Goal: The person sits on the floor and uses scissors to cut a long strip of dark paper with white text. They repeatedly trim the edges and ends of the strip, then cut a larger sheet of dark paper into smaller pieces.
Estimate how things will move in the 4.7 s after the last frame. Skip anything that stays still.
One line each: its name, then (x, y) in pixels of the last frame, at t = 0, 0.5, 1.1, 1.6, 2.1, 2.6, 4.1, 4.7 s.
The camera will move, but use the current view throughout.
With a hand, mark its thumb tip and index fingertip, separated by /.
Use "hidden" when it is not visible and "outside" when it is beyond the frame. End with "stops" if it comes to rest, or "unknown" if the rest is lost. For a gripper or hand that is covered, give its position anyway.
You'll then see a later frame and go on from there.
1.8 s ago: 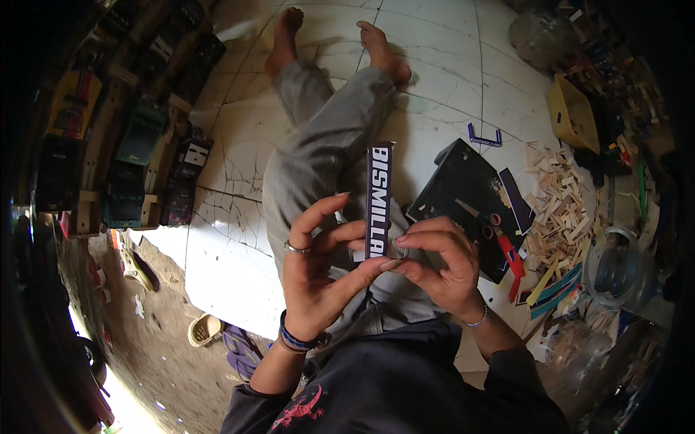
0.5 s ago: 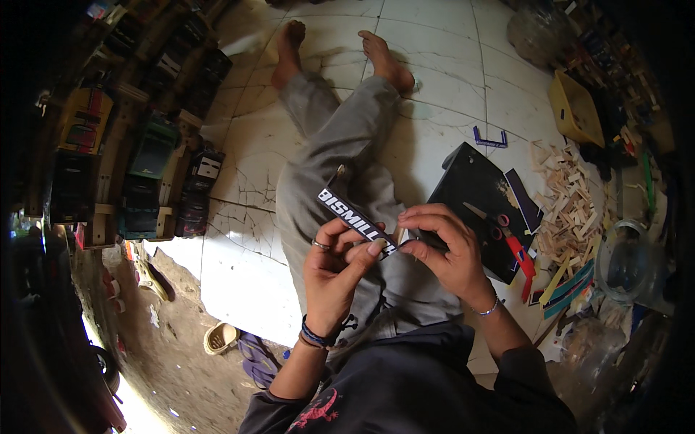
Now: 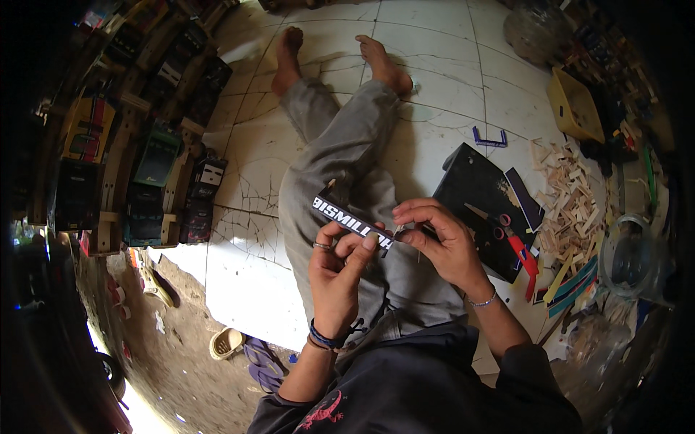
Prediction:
dark purple BISMILLAH strip on wooden frame: (352, 224) (353, 222) (340, 211) (344, 204) (330, 201) (346, 203) (354, 204) (368, 209)
scissors with black and pink handles: (493, 222) (493, 222) (493, 222) (484, 213) (442, 260) (430, 282) stops
left hand: (367, 244)/(349, 221) (361, 239)/(345, 221) (350, 230)/(332, 207) (384, 247)/(335, 194) (373, 249)/(314, 187) (385, 260)/(328, 187) (389, 264)/(338, 187) (394, 270)/(350, 190)
right hand: (403, 238)/(401, 222) (406, 234)/(407, 224) (506, 230)/(509, 220) (487, 230)/(487, 224) (432, 301)/(435, 287) (437, 333)/(433, 292) (434, 317)/(441, 298) (432, 312)/(434, 298)

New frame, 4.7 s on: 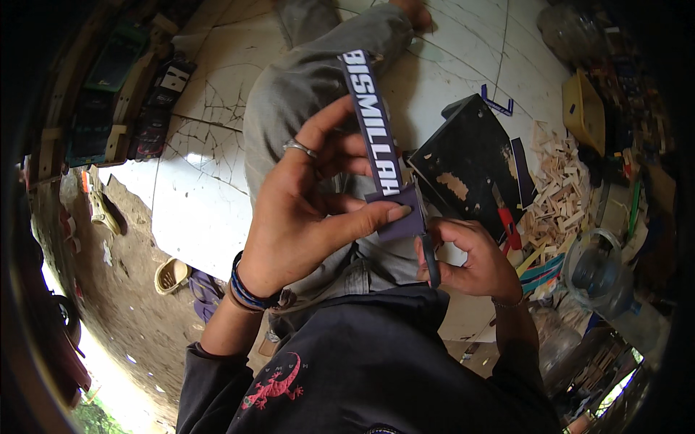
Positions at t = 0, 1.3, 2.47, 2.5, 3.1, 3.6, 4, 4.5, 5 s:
dark purple BISMILLAH strip on wooden frame: (374, 127) (401, 143) (386, 141) (383, 141) (384, 147) (392, 155) (377, 155) (380, 152) (373, 142)
scissors with black and pink handles: (426, 237) (432, 230) (488, 202) (487, 201) (497, 201) stops
left hand: (393, 214)/(353, 99) (415, 218)/(390, 122) (395, 178)/(368, 124) (393, 177)/(367, 125) (387, 190)/(365, 136) (387, 184)/(368, 141) (361, 163)/(361, 142) (394, 197)/(364, 126) (386, 204)/(348, 121)
right hand: (418, 273)/(420, 256) (438, 268)/(452, 247) (490, 218)/(495, 209) (491, 218)/(493, 208) (399, 217)/(428, 189) (402, 222)/(428, 178) (401, 204)/(420, 168) (391, 203)/(411, 171) (402, 203)/(421, 186)

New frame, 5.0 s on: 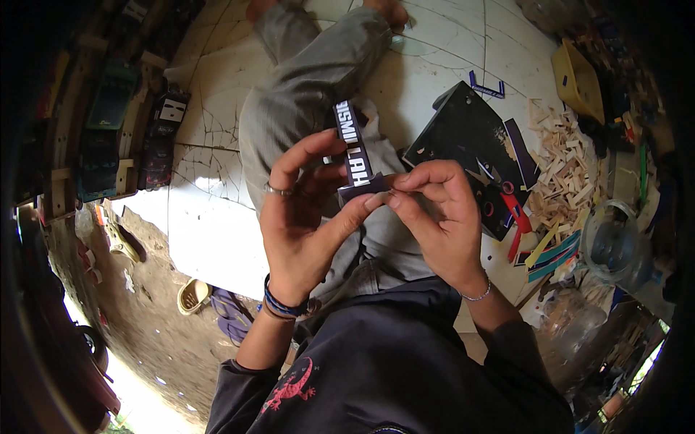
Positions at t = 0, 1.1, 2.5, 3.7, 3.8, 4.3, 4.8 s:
dark purple BISMILLAH strip on wooden frame: (354, 145) (354, 148) (378, 154) (391, 167) (393, 167) (412, 170) (404, 176)
scissors with black and pink handles: (492, 186) (492, 186) (492, 186) (489, 186) (491, 187) (533, 189) (435, 271)
left hand: (375, 203)/(326, 130) (371, 220)/(308, 174) (371, 229)/(303, 159) (346, 198)/(353, 160) (343, 197)/(350, 157) (346, 198)/(355, 156) (345, 198)/(348, 159)
right hand: (392, 200)/(408, 181) (391, 220)/(387, 197) (377, 263)/(383, 200) (494, 207)/(508, 190) (494, 207)/(507, 191) (530, 214)/(517, 211) (448, 307)/(434, 290)

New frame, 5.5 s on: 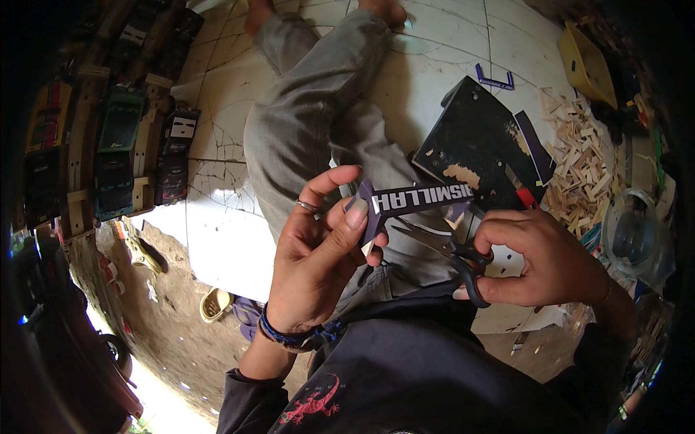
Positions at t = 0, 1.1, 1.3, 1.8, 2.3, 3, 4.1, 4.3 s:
dark purple BISMILLAH strip on wooden frame: (421, 196) (434, 213) (421, 204) (413, 193) (430, 205) (409, 189) (537, 390) outside
scissors with black and pink handles: (452, 252) (460, 260) (460, 259) (530, 185) (524, 183) (516, 180) stops
left hand: (351, 213)/(349, 169) (367, 222)/(365, 172) (365, 219)/(362, 172) (353, 211)/(357, 170) (366, 212)/(367, 167) (345, 196)/(347, 177) (464, 384)/outside outside
right hand: (481, 292)/(497, 264) (488, 299)/(507, 282) (489, 299)/(515, 284) (535, 188)/(549, 176) (476, 223)/(461, 190) (404, 223)/(396, 174) (501, 425)/(541, 396) outside

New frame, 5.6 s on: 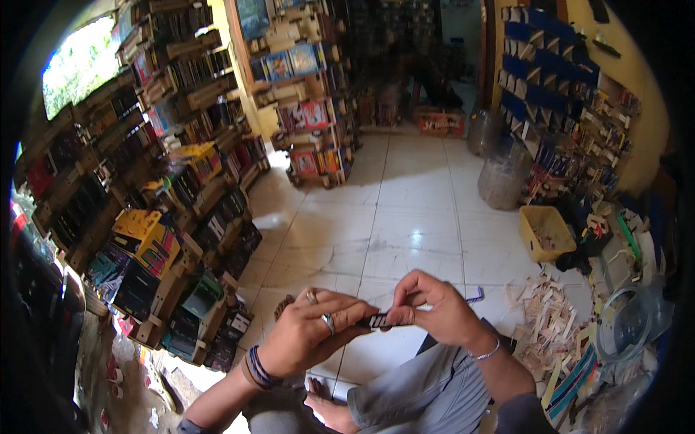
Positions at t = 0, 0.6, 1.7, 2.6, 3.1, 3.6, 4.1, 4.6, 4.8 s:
dark purple BISMILLAH strip on wooden frame: (380, 321) (384, 321) (379, 270) (359, 260) (401, 279) (422, 283) (367, 311) (352, 313) (355, 314)
scissors with black and pink handles: (483, 362) (483, 362) (483, 362) (483, 362) (483, 362) (498, 363) (492, 307) (406, 318) (393, 337)
left hand: (362, 336)/(376, 309) (360, 332)/(369, 300) (365, 306)/(357, 296) (345, 292)/(339, 290) (375, 313)/(369, 295) (381, 308)/(369, 262) (329, 285)/(341, 267) (334, 313)/(339, 278) (343, 309)/(343, 276)
right hand: (388, 316)/(396, 302) (386, 330)/(393, 308) (383, 307)/(388, 298) (374, 299)/(376, 290) (498, 377)/(497, 371) (492, 371)/(494, 365) (501, 343)/(493, 333) (417, 348)/(422, 339) (409, 375)/(421, 359)

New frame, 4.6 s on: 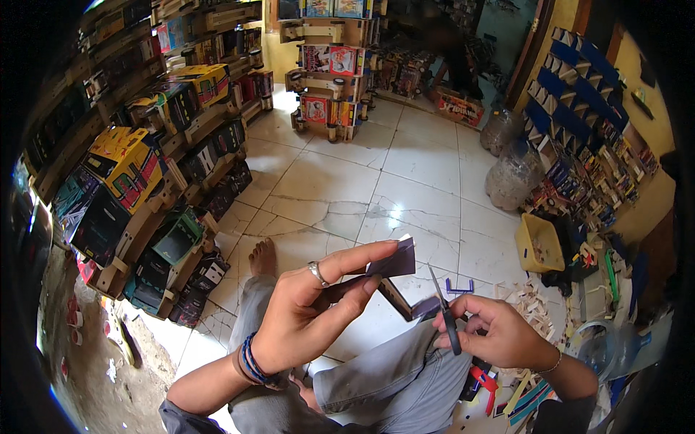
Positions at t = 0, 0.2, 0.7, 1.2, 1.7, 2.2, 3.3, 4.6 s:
dark purple BISMILLAH strip on wooden frame: (395, 296) (399, 297) (408, 301) (406, 309) (404, 309) (403, 309) (390, 313) (386, 321)
scissors with black and pink handles: (445, 308) (431, 330) (423, 329) (426, 329) (425, 327) (424, 326) (482, 358) (492, 362)
left hand: (370, 292)/(385, 248) (382, 289)/(390, 247) (390, 299)/(403, 252) (391, 299)/(401, 256) (390, 301)/(399, 257) (389, 300)/(400, 255) (393, 289)/(397, 249) (397, 287)/(396, 253)
right hand: (443, 341)/(445, 331) (435, 371)/(442, 353) (426, 373)/(425, 352) (431, 371)/(425, 354) (427, 367)/(428, 359) (430, 365)/(436, 362) (479, 365)/(483, 358) (428, 290)/(429, 269)

